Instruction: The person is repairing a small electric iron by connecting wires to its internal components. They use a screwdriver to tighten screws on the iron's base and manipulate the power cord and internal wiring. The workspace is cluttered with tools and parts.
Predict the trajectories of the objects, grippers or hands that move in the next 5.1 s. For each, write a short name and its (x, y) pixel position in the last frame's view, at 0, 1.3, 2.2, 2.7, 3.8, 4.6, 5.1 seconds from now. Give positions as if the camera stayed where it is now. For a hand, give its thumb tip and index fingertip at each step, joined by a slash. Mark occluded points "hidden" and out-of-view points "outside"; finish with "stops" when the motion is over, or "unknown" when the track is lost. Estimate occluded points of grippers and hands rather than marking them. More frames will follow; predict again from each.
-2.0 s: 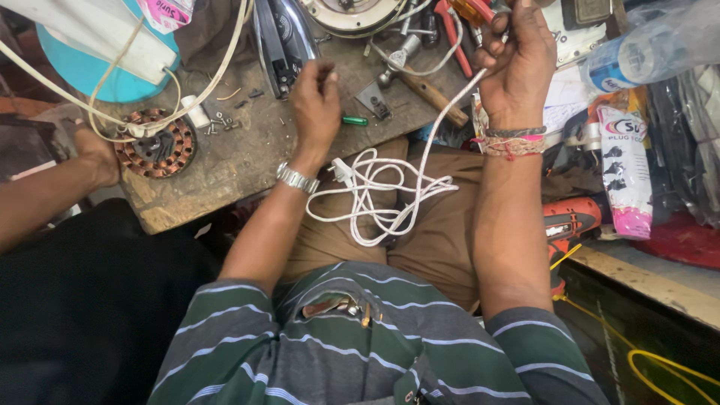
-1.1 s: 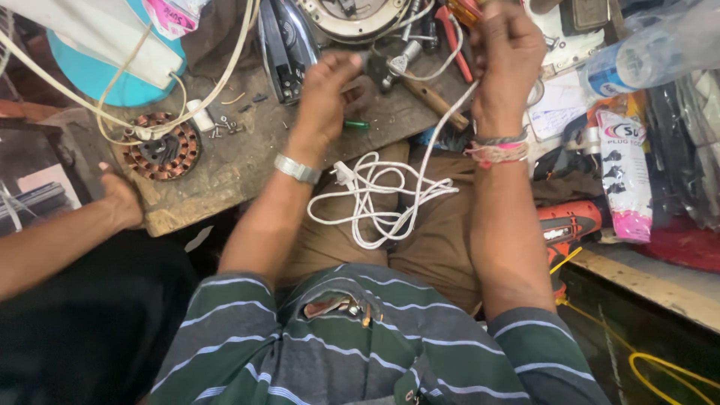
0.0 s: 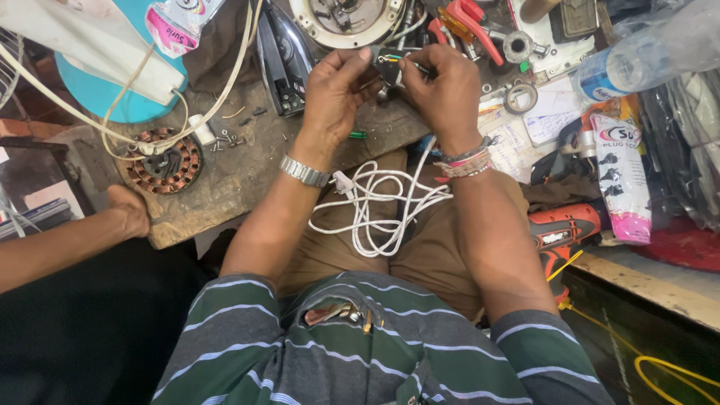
black plastic cord cover: (386, 65) (371, 94) (370, 93) (388, 93) (452, 59) (454, 45) hidden
left hand: (363, 54)/(364, 59) outside (325, 30)/(332, 25) (357, 62)/(356, 54) (371, 72)/(360, 61) (435, 27)/(438, 41) (352, 140)/(359, 128)
right hand: (404, 61)/(415, 61) (372, 105)/(375, 82) (373, 104)/(374, 84) (385, 91)/(388, 81) (471, 44)/(464, 41) (479, 35)/(473, 39) (460, 45)/(454, 43)

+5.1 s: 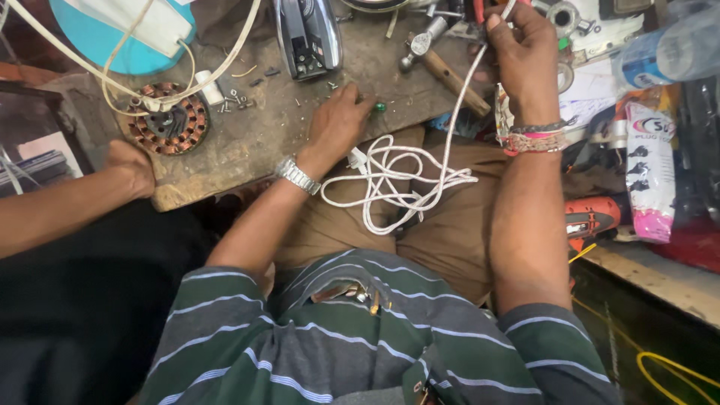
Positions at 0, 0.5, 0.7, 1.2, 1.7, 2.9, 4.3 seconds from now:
small electric iron: (308, 32) (308, 32) (308, 32) (306, 24) (303, 18) (284, 42) (334, 38)
small green screwdriver: (377, 107) (349, 127) (311, 135) (289, 121) stops
left hand: (365, 114)/(373, 101) (333, 134)/(340, 125) (301, 136)/(309, 126) (375, 45)/(366, 28) (367, 26)/(364, 25) (273, 35)/(261, 25) (321, 45)/(289, 26)
right hand: (492, 18)/(485, 15) (487, 23)/(482, 23) (487, 25)/(480, 24) (476, 28)/(473, 26) (475, 28)/(470, 27) (471, 28)/(470, 23) (455, 40)/(454, 45)

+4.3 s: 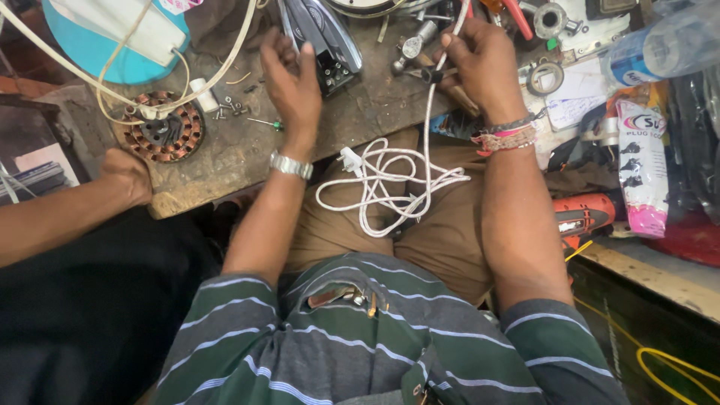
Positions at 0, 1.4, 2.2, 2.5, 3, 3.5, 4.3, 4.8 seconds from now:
black plastic cord cover: (429, 74) (401, 96) hidden hidden hidden hidden hidden hidden
left hand: (311, 47)/(279, 29) (349, 83)/(330, 44) (408, 110)/(416, 88) (407, 109)/(411, 86) (404, 110)/(404, 97) (401, 109)/(398, 94) (401, 108)/(398, 89) (398, 106)/(397, 88)
right hand: (445, 39)/(444, 44) (410, 66)/(427, 30) (401, 42)/(411, 25) (403, 49)/(415, 27) (415, 11)/outside (442, 14)/outside (419, 30)/outside (421, 28)/outside

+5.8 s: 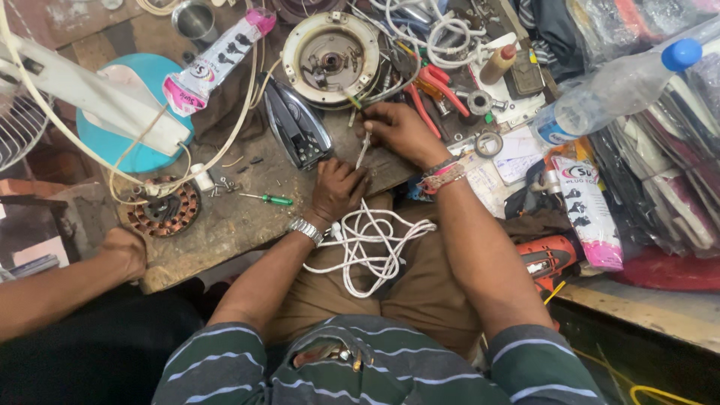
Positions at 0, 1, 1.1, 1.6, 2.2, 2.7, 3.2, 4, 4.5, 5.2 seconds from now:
left hand: (366, 180)/(364, 170) (369, 183)/(367, 173) (370, 184)/(368, 174) (370, 184)/(369, 173) (370, 185)/(373, 168) (372, 185)/(373, 162) (356, 183)/(352, 165) (311, 152)/(273, 110) (305, 155)/(296, 151) (303, 180)/(298, 176)
right hand: (365, 127)/(359, 121) (350, 137)/(344, 124) (352, 138)/(348, 128) (351, 129)/(353, 119) (362, 122)/(361, 110) (367, 109)/(367, 102) (381, 98)/(384, 94) stops

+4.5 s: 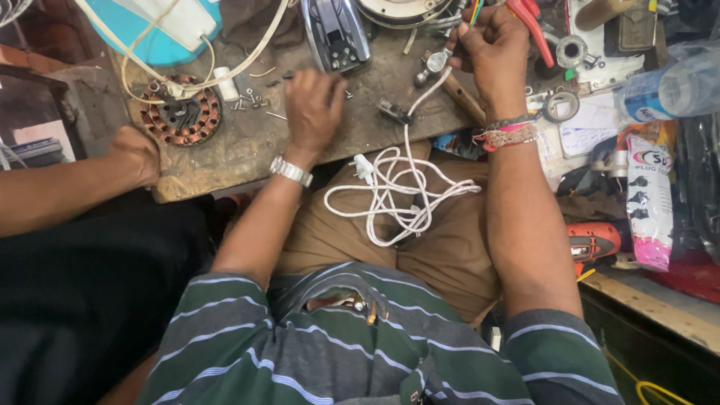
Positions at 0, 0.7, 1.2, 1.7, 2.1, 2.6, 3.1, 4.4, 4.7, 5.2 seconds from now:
small electric iron: (336, 29) (336, 29) (336, 29) (337, 22) (341, 22) (348, 27) (357, 43) (350, 17) (351, 23) (349, 30)
orange-handled screwdriver: hidden hidden hidden (517, 26) (517, 26) (517, 26) hidden hidden (515, 14) (515, 7)
left hand: (344, 82)/(335, 75) (335, 112)/(330, 107) (318, 82)/(305, 64) (336, 21)/outside (340, 22)/outside (345, 23)/outside (355, 32)/outside (364, 84)/(362, 65) (362, 80)/(349, 44) (378, 75)/(331, 18)
right hand: (464, 26)/(468, 19) (459, 28)/(462, 19) (457, 25)/(459, 21) (427, 28)/(418, 30) (437, 17)/(423, 19) (446, 10)/(434, 6) (452, 30)/(449, 29) (501, 33)/(508, 21) (512, 16)/(516, 7) (524, 7)/(523, 1)

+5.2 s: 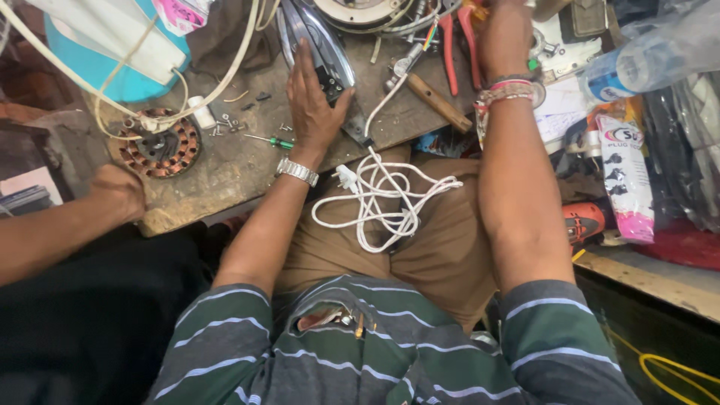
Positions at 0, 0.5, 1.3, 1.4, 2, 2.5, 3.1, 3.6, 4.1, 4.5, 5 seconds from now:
small electric iron: (319, 52) (323, 52) (328, 54) (330, 57) (328, 54) (328, 52) (325, 50) (314, 42) (323, 46) (314, 44) (311, 40)
orange-handled screwdriver: (480, 13) (575, 11) (369, 60) (379, 52) (387, 64) (358, 62) (346, 65) hidden hidden hidden hidden
left hand: (353, 91)/(300, 42) (356, 86)/(301, 48) (358, 96)/(311, 53) stops
right hand: (488, 13)/(487, 7) outside (364, 69)/(370, 24) (371, 63)/(387, 18) (376, 74)/(409, 26) (349, 72)/(358, 25) (341, 73)/(339, 35) (318, 64)/(321, 37) (329, 57)/(337, 40) (306, 45)/(325, 34) (292, 41)/(293, 15)

